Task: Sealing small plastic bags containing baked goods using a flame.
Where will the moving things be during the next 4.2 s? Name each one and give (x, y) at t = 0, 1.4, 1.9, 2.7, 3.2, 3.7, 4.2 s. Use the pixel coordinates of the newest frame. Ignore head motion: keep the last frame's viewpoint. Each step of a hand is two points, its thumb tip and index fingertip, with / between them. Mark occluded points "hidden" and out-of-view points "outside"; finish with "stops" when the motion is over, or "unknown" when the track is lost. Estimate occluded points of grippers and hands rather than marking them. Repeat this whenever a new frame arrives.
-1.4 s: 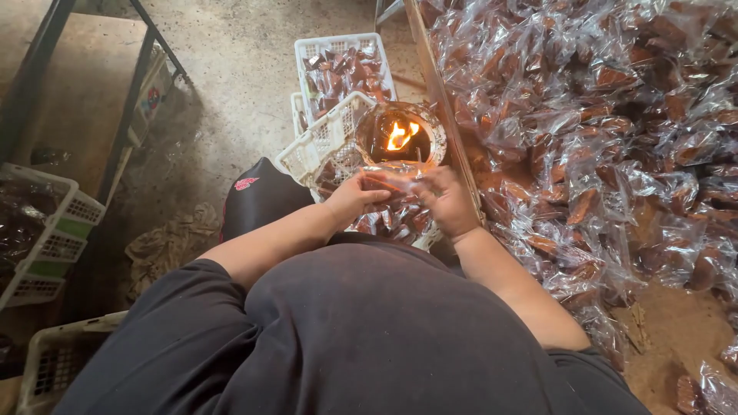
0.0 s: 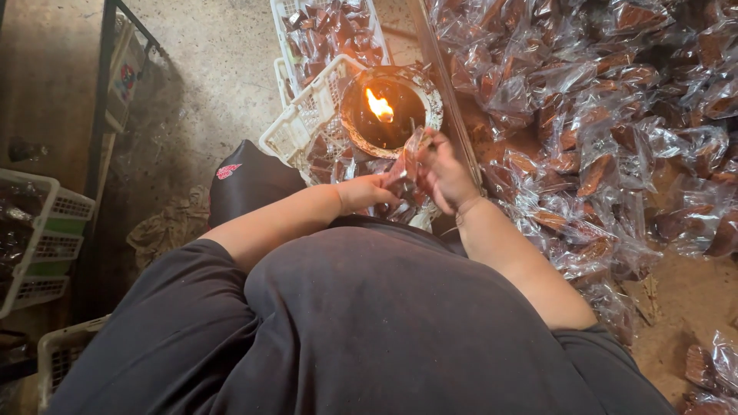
brown cake slice in clear bag: (404, 168) (385, 168) hidden hidden hidden hidden hidden
brown cake slice in clear bag: hidden hidden (489, 162) (378, 163) (377, 156) (377, 170) (380, 169)
left hand: (400, 201)/(402, 194) (390, 177)/(387, 157) (372, 172)/(360, 163) (385, 175)/(374, 154) (371, 160)/(369, 146) (370, 155)/(364, 155) (367, 155)/(362, 158)
right hand: (416, 148)/(423, 128) (406, 167)/(412, 167) (491, 173)/(490, 157) (402, 173)/(400, 163) (416, 160)/(406, 167) (400, 178)/(396, 176) (398, 169)/(400, 170)

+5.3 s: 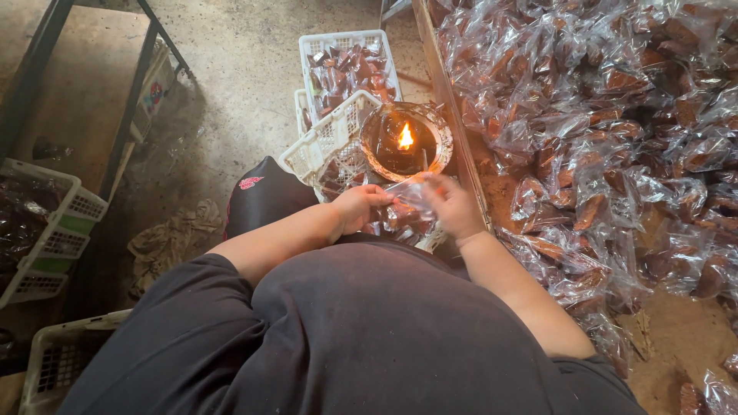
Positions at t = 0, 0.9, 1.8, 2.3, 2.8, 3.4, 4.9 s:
brown cake slice in clear bag: (400, 202) (413, 205) (405, 196) (373, 192) hidden hidden hidden
brown cake slice in clear bag: hidden hidden hidden (488, 165) (442, 173) (398, 198) (396, 197)
left hand: (396, 195)/(389, 198) (411, 232)/(405, 204) (405, 207)/(405, 187) (384, 197)/(361, 182) (401, 210)/(393, 168) (395, 193)/(391, 185) (388, 191)/(388, 183)
right hand: (420, 196)/(421, 182) (451, 170)/(444, 178) (428, 187)/(429, 191) (487, 176)/(498, 168) (440, 185)/(452, 165) (413, 199)/(418, 187) (410, 199)/(414, 206)

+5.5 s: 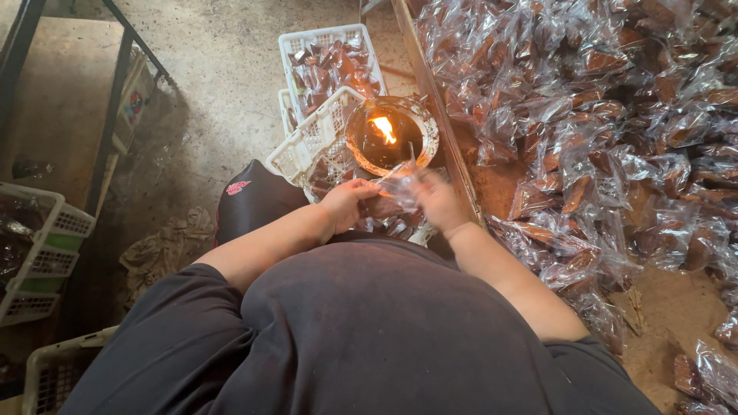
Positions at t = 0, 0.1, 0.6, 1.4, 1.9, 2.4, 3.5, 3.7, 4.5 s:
brown cake slice in clear bag: (390, 196) (392, 198) (389, 189) (394, 169) (394, 202) (377, 206) hidden hidden hidden
brown cake slice in clear bag: hidden hidden hidden hidden hidden (572, 164) (382, 187) (387, 191) (394, 200)
left hand: (380, 187)/(376, 188) (381, 188)/(374, 190) (379, 179)/(375, 171) (402, 188)/(401, 192) (397, 201)/(397, 196) (376, 196)/(370, 193) (378, 191)/(372, 176) (381, 194)/(376, 181) (400, 220)/(391, 196)
right hand: (411, 187)/(412, 163) (420, 173)/(443, 142) (410, 183)/(410, 193) (425, 169)/(419, 166) (399, 194)/(403, 201) (550, 186)/(575, 167) (410, 188)/(412, 187) (401, 195)/(431, 153) (424, 177)/(418, 180)

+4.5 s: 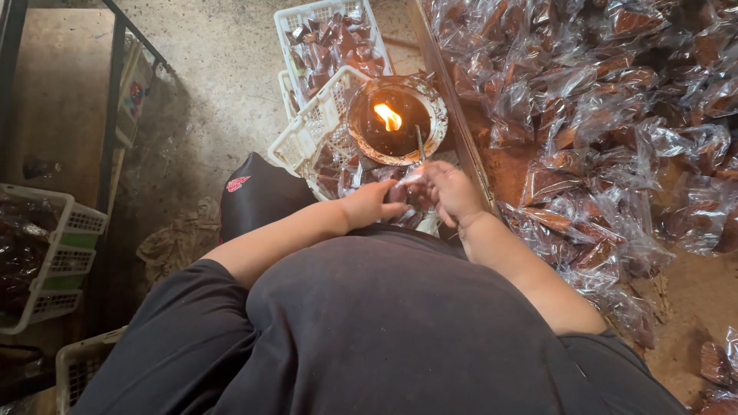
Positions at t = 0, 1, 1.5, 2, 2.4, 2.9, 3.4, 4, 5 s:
brown cake slice in clear bag: (510, 131) (510, 131) (510, 131) (497, 112) (385, 182) (393, 184) (401, 183) (404, 186) (393, 173)
left hand: (408, 213)/(398, 186) (407, 206)/(411, 182) (400, 198)/(391, 186) (386, 187)/(381, 178) (377, 167)/(386, 173) (388, 178)/(382, 173) (390, 182)/(386, 177) (412, 210)/(410, 176) (397, 187)/(390, 163)
right hand: (432, 167)/(426, 170) (425, 166)/(421, 170) (443, 150)/(444, 152) (495, 130)/(502, 122) (403, 195)/(400, 177) (402, 196)/(409, 177) (406, 188)/(432, 134) (413, 178)/(414, 182) (419, 165)/(417, 171)

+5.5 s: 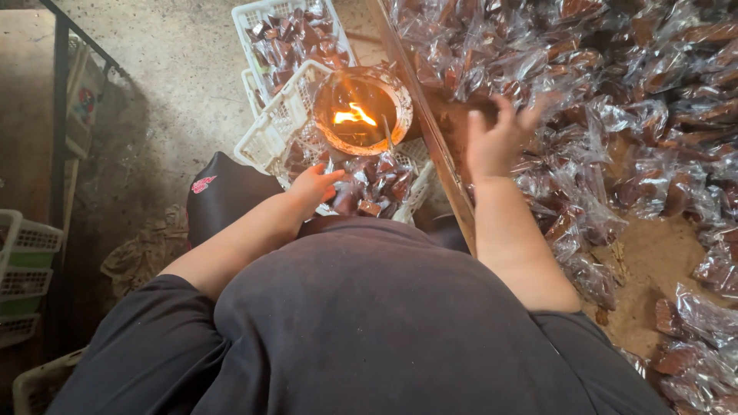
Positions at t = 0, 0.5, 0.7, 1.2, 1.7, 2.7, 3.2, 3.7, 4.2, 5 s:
brown cake slice in clear bag: hidden (407, 116) (364, 151) (370, 174) (376, 171) (366, 173) hidden hidden hidden hidden
brown cake slice in clear bag: hidden hidden (497, 112) (497, 112) (497, 112) (497, 112) (500, 108) (371, 174) (358, 167) (360, 145)
left hand: (344, 170)/(320, 167) (347, 155)/(348, 150) (351, 158)/(349, 154) (359, 165)/(356, 171) (380, 190)/(368, 187) (373, 184)/(366, 156) (347, 170)/(331, 161) (369, 186)/(359, 180) (365, 172)/(360, 163) (368, 162)/(380, 161)
right hand: (472, 113)/(493, 98) (424, 137)/(418, 123) (393, 163)/(387, 145) (384, 174)/(382, 173) (417, 133)/(410, 150) (377, 181)/(382, 183) (457, 127)/(480, 118) (405, 146)/(407, 131) (384, 168)/(390, 163) (398, 145)/(400, 132)

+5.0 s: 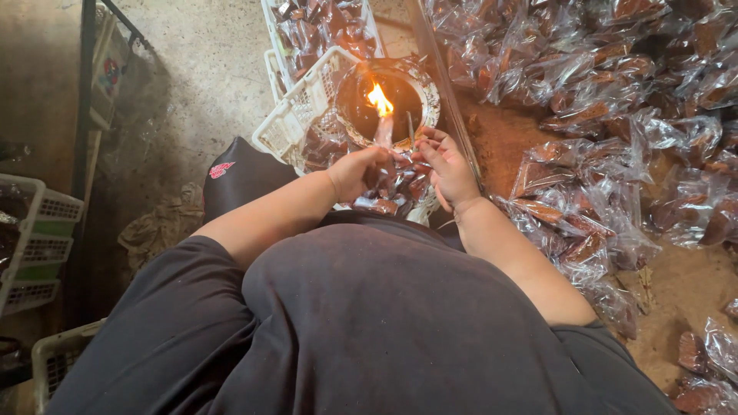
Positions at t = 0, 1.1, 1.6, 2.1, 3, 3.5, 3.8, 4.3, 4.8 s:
brown cake slice in clear bag: (382, 144) (377, 195) hidden hidden hidden hidden hidden hidden hidden
brown cake slice in clear bag: (551, 153) (551, 153) (529, 142) (384, 175) (385, 170) (388, 180) (390, 189) (395, 189) (406, 182)
left hand: (387, 159)/(400, 159) (386, 180)/(375, 177) (362, 172)/(354, 166) (382, 182)/(375, 151) (388, 176)/(384, 157) (385, 171)/(377, 173) (387, 175)/(384, 176) (397, 204)/(400, 172) (402, 204)/(398, 183)
right hand: (421, 144)/(424, 130) (425, 154)/(431, 154) (514, 145)/(518, 138) (392, 197)/(406, 141) (401, 174)/(405, 176) (408, 156)/(408, 148) (409, 167)/(405, 153) (395, 176)/(400, 189) (406, 163)/(403, 163)

